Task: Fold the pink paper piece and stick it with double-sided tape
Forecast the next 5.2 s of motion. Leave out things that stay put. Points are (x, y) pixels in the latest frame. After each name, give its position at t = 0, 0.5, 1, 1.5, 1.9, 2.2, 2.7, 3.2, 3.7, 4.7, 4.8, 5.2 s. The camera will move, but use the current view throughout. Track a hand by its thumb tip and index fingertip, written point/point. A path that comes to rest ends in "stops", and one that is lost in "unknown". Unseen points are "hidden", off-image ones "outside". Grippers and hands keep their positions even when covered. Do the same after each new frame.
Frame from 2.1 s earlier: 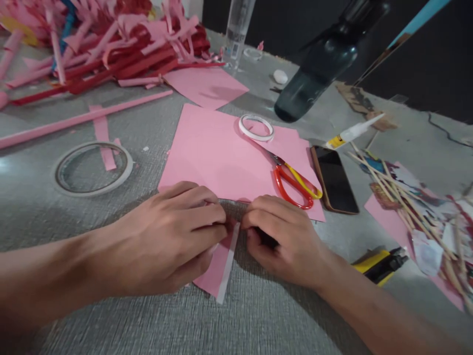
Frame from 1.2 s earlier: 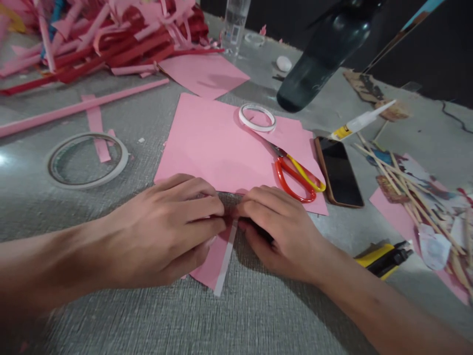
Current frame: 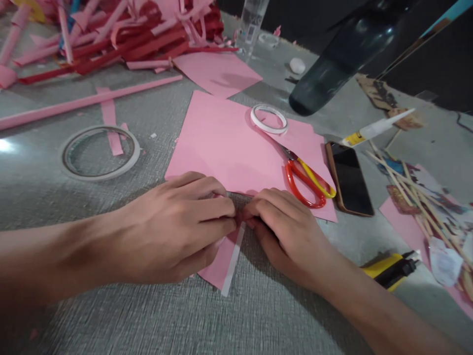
small rolled pink paper piece: (222, 259) (224, 254) (229, 240) (225, 256) (226, 246) (220, 245) (218, 252) (217, 256) (223, 238) (225, 238) (226, 240) (225, 255)
white tape backing strip: (234, 258) (234, 255) (249, 238) (277, 226) (244, 201) (249, 198) (234, 207) (259, 225) (244, 253) (248, 233) (249, 236) (254, 223)
left hand: (223, 234)/(232, 239) (227, 237)/(231, 244) (226, 236)/(226, 241) (224, 237)/(228, 238) (228, 250)/(246, 221) (232, 246)/(231, 221) (223, 225)/(247, 189) (216, 231)/(249, 238) (219, 253)/(220, 251) (210, 241)/(224, 257) (215, 244)/(221, 265) (226, 267)/(221, 275)
right hand: (257, 218)/(246, 222) (267, 223)/(259, 230) (278, 214)/(276, 224) (310, 195)/(311, 202) (280, 202)/(277, 204) (275, 212)/(270, 211) (269, 230)/(261, 234) (252, 253)/(269, 245) (252, 320)/(248, 240) (267, 222)/(265, 229) (266, 220)/(266, 228) (260, 221)/(261, 231)

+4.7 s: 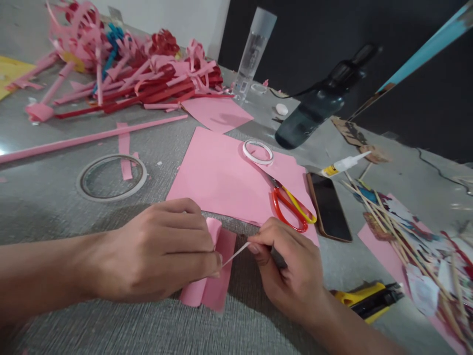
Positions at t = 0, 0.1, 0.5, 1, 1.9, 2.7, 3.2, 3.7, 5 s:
small rolled pink paper piece: (215, 258) (216, 260) (215, 274) (211, 274) (217, 277) (220, 249) (220, 252) (218, 251) (216, 276)
white tape backing strip: (235, 254) (235, 256) (241, 245) (235, 248) (240, 255) (232, 262) (230, 263) (229, 271) (242, 262)
left hand: (202, 260)/(213, 275) (206, 263)/(210, 283) (214, 285)/(210, 294) (213, 261)/(215, 268) (219, 277)/(217, 282) (223, 284)/(207, 289) (215, 288)/(198, 295) (214, 296)/(211, 316) (207, 259)/(233, 255)
right hand: (253, 244)/(250, 251) (252, 242)/(251, 250) (247, 243)/(248, 253) (247, 253)/(251, 264) (245, 256)/(248, 265) (245, 261)/(246, 276) (244, 265)/(248, 280) (239, 304)/(240, 275) (243, 267)/(245, 275)

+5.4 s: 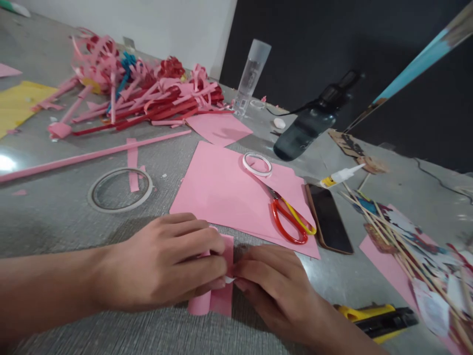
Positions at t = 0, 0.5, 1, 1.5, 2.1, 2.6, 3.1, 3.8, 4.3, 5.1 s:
small rolled pink paper piece: (214, 280) (221, 277) (221, 257) (220, 261) (222, 261) (223, 261) (222, 261) (215, 278) stops
white tape backing strip: (230, 280) (234, 273) (234, 274) (233, 268) (228, 275) (243, 284) (236, 278) (237, 271) (232, 274) (231, 269)
left hand: (217, 270)/(216, 274) (216, 277)/(202, 283) (212, 313)/(209, 323) (213, 282)/(204, 305) (215, 293)/(203, 311) (224, 305)/(235, 294) (218, 294)/(236, 290) (211, 268)/(223, 271) (214, 267)/(213, 276) (213, 267)/(223, 267)
right hand: (238, 278)/(233, 276) (256, 266)/(250, 270) (247, 265)/(244, 269) (246, 269)/(249, 281) (244, 277)/(246, 291) (245, 317)/(239, 277) (247, 280)/(242, 287) (257, 274)/(251, 283) stops

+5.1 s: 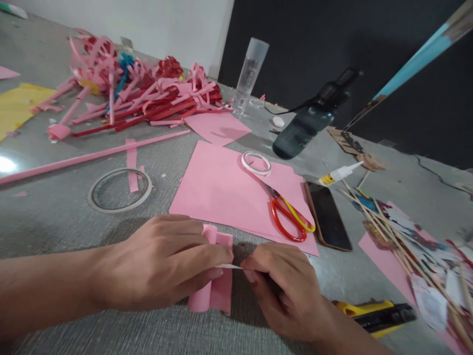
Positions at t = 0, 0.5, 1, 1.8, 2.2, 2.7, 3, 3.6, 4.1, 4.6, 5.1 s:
white tape backing strip: (230, 266) (229, 267) (228, 265) (231, 267) (236, 281) (226, 280) (230, 280) (235, 278) (229, 256) (231, 271) (230, 271)
left hand: (212, 264)/(222, 264) (214, 267)/(216, 270) (213, 265)/(215, 266) (205, 261)/(205, 273) (214, 282)/(205, 281) (216, 279)/(212, 279) (211, 271)/(205, 281) (206, 271)/(207, 283) (198, 284)/(204, 294) (218, 261)/(217, 265) (215, 264)/(212, 272)
right hand: (253, 269)/(248, 279) (254, 273)/(250, 281) (254, 272)/(251, 281) (252, 274)/(249, 281) (230, 300)/(233, 270) (244, 284)/(236, 286) (242, 283)/(235, 284) (253, 281)/(251, 295) (253, 270)/(250, 283) (245, 275)/(237, 277) (247, 273)/(242, 276)

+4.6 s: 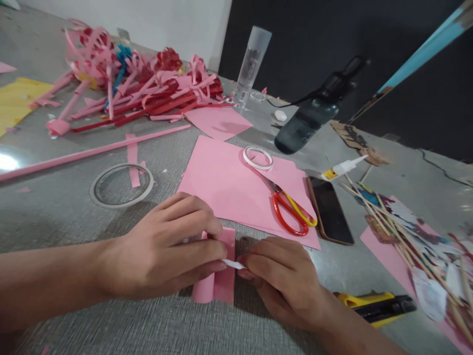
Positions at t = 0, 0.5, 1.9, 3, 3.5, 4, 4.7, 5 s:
small rolled pink paper piece: (216, 267) (216, 262) (225, 257) (226, 252) (228, 252) (224, 258) (208, 257) (204, 254)
white tape backing strip: (234, 264) (233, 264) (232, 277) (237, 273) (258, 275) hidden hidden hidden
left hand: (222, 255)/(220, 258) (218, 258)/(215, 265) (220, 282)/(219, 281) (224, 276)/(224, 278) (219, 270)/(216, 276) (220, 264)/(218, 267) (197, 241)/(225, 244) (186, 236)/(218, 236)
right hand: (247, 268)/(240, 270) (250, 266)/(244, 269) (247, 280)/(234, 284) (241, 277)/(238, 279) (267, 264)/(276, 286) (261, 260)/(253, 273) unknown

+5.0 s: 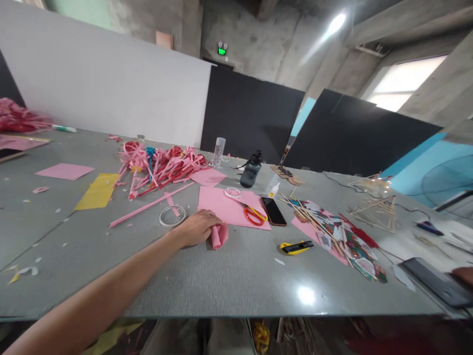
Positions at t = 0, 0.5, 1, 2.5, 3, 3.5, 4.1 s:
small rolled pink paper piece: (220, 235) (225, 231) (224, 219) (224, 221) (222, 224) (222, 221) (225, 221)
left hand: (211, 228)/(224, 226) (212, 232)/(220, 228) (215, 222)/(222, 221) (221, 231)/(221, 228) (227, 229)/(228, 228) (225, 227)/(225, 225) (223, 225)/(223, 224)

